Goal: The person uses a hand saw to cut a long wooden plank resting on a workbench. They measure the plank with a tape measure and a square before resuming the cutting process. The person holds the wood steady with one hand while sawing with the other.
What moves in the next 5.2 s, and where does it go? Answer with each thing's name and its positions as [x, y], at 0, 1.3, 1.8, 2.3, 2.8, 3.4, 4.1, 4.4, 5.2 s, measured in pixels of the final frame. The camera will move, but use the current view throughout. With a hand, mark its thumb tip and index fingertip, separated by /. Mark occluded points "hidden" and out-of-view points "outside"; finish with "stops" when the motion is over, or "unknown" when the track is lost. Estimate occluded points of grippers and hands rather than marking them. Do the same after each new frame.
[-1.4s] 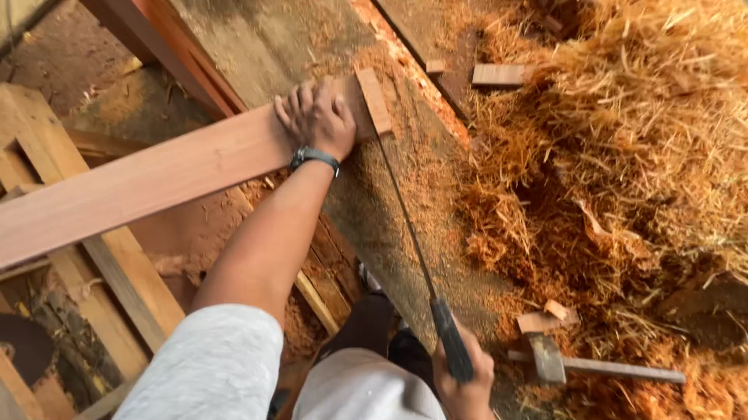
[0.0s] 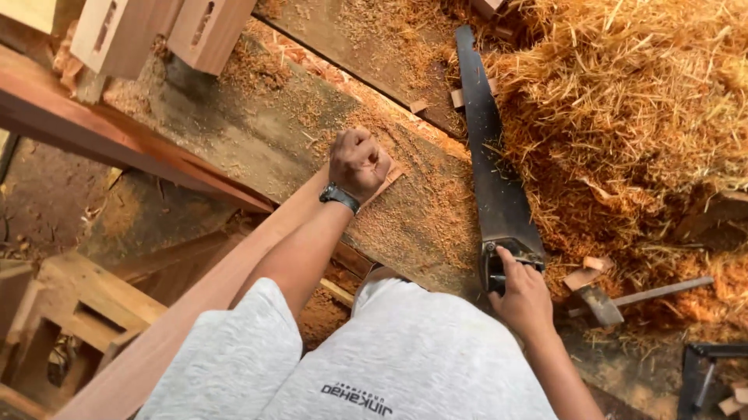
long reddish wooden plank: [216, 292] [301, 234] [294, 235] [294, 235] [247, 260] [220, 260] [270, 306] [294, 294] [305, 293]
hand saw with black handle: [497, 181] [499, 186] [499, 186] [500, 186] [495, 182] [499, 188] [459, 244] [467, 257] [480, 269]
rectangular wooden offcut: hidden hidden [378, 166] [367, 160] [299, 104] stops
left hand: [380, 152]/[369, 163] [390, 156]/[378, 145] [405, 175]/[390, 152] [405, 156]/[375, 141] [352, 245]/[331, 170] [330, 234]/[323, 163] [360, 153]/[337, 144] stops
right hand: [494, 298]/[503, 247] [493, 297]/[504, 251] [492, 293]/[503, 248] [492, 296]/[502, 249] [493, 297]/[503, 249] [504, 300]/[522, 255] [488, 299]/[492, 264] [500, 306]/[502, 273] [514, 320]/[516, 287]

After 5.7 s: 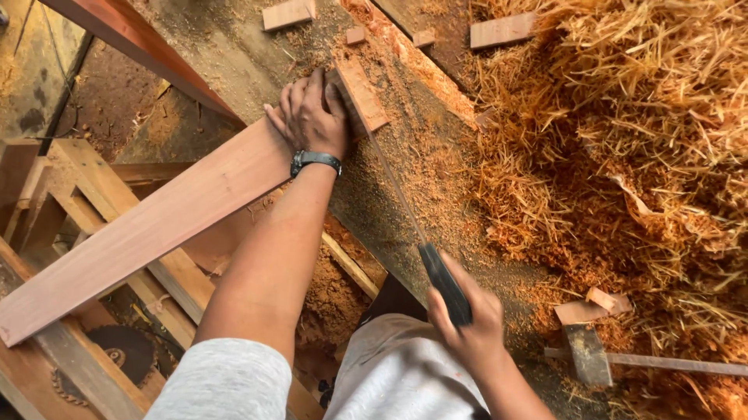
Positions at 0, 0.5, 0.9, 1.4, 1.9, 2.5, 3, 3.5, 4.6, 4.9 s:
long reddish wooden plank: [181, 210] [187, 213] [188, 209] [196, 205] [190, 211] [170, 218] [165, 223] [147, 232] [156, 232] [150, 234]
hand saw with black handle: [409, 216] [401, 185] [402, 190] [426, 231] [432, 250] [434, 263] [434, 264] [415, 228] [394, 180] [530, 247]
right hand: [429, 296]/[445, 257] [417, 260]/[433, 225] [417, 259]/[433, 226] [446, 321]/[466, 287] [457, 356]/[477, 320] [460, 353]/[478, 319] [457, 353]/[477, 315] [435, 304]/[450, 267] [411, 252]/[422, 217] [538, 385]/[592, 405]

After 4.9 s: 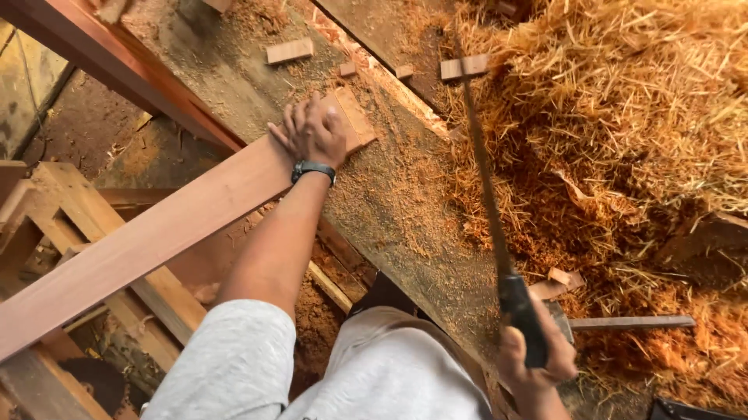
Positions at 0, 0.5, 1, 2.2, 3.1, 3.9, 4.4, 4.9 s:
long reddish wooden plank: [169, 224] [131, 238] [63, 211] [110, 201] [168, 215] [177, 221] [130, 239] [127, 204]
hand saw with black handle: [493, 216] [484, 197] [474, 154] [407, 188] [473, 126] [476, 120] stops
left hand: [331, 111]/[317, 93] [290, 195]/[295, 128] [242, 135]/[255, 116] [310, 66]/[290, 103] [355, 166]/[330, 151] [430, 222]/[423, 186] [376, 183]/[335, 148] [372, 221]/[377, 163]
right hand: [509, 330]/[551, 336] [499, 322]/[520, 290] [485, 214]/[473, 239] [399, 294]/[420, 248] [454, 248]/[462, 223] outside unknown

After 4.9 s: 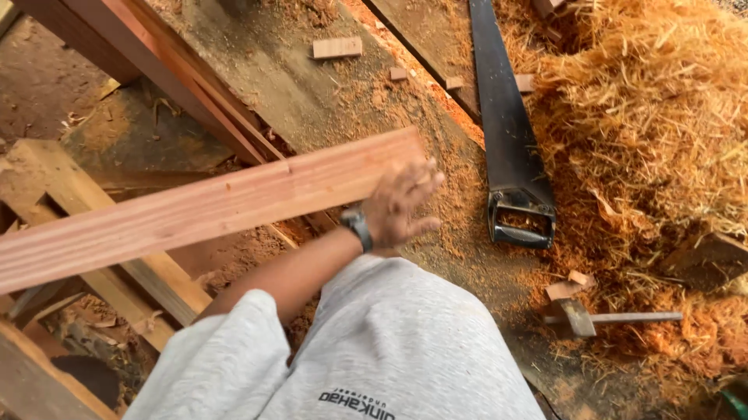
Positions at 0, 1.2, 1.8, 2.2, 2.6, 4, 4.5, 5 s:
long reddish wooden plank: [199, 210] [217, 157] [218, 152] [220, 150] [217, 149] [215, 145] [218, 145] [188, 146]
bevel square with black handle and metal blade: hidden [389, 113] [390, 106] [388, 102] [388, 103] [390, 108] [392, 113] [370, 66]
silver and black pen: hidden [454, 121] [406, 89] [402, 87] [401, 88] [406, 89] [416, 83] [474, 127]
left hand: [440, 230]/[445, 176] [361, 120]/[362, 116] [361, 120]/[363, 115] [360, 118]/[363, 114] [361, 118]/[363, 114] [361, 117]/[364, 112] [361, 116]/[363, 112] [369, 108]/[356, 95]
right hand: [631, 395]/[638, 385] [470, 152]/[462, 152] [407, 129]/[407, 112] [405, 125]/[405, 109] [404, 124]/[403, 111] [411, 122]/[408, 112] [421, 124]/[417, 114] [461, 158]/[473, 151]

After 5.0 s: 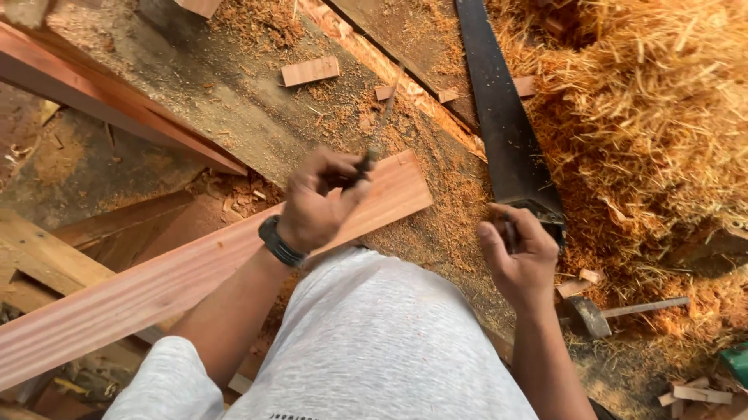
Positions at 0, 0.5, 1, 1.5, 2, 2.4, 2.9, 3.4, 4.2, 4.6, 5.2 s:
long reddish wooden plank: [187, 274] [187, 274] [247, 343] [176, 317] [185, 337] [215, 397] [235, 361] [228, 358] [217, 361] [218, 361] [211, 350]
hand saw with black handle: [508, 134] [508, 134] [508, 134] [508, 134] [519, 149] [511, 234] [481, 277] [492, 297] [454, 224] [475, 265] [471, 273]
bevel square with black handle and metal blade: [374, 146] outside outside stops
silver and black pen: [510, 233] [615, 328] [670, 377] outside stops
left hand: [376, 182]/[358, 169] [527, 354]/[539, 318] [395, 262]/[360, 223] [312, 253]/[285, 222] [308, 258]/[272, 252] [414, 221]/[384, 243] [428, 213]/[374, 209] [425, 208]/[372, 199] [422, 204]/[374, 195] [420, 205]/[373, 199] [398, 201]/[374, 196]
right hand: [481, 223]/[491, 207] [653, 369]/[654, 370] [654, 372]/[670, 357] [543, 306]/[544, 281] [532, 276]/[558, 244] [562, 415]/[563, 392] [535, 411]/[537, 416] outside [513, 366]/[510, 361] [528, 400]/[529, 375] [529, 407]/[532, 412]

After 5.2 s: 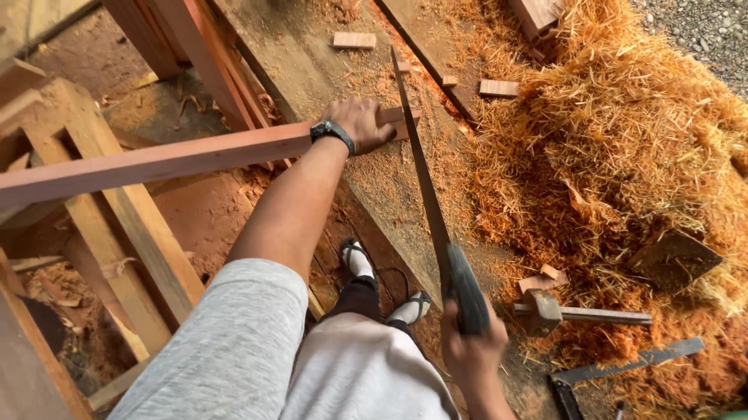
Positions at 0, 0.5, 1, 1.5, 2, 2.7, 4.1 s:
long reddish wooden plank: [187, 156] [192, 153] [201, 151] [198, 154] [191, 152] [200, 151] [204, 152]
hand saw with black handle: [435, 216] [437, 237] [427, 190] [412, 113] [410, 110] [411, 111] [421, 176]
left hand: [388, 119]/[370, 120] [382, 140]/[371, 121] [384, 126]/[372, 119] [374, 124]/[371, 125] [385, 135]/[367, 120] [381, 122]/[372, 119] [378, 98]/[378, 114]
right hand: [452, 306]/[455, 315] [448, 330]/[454, 315] [429, 275]/[433, 273] [421, 204]/[423, 206] [417, 193]/[421, 192] [418, 198]/[423, 188] [427, 272]/[434, 251]

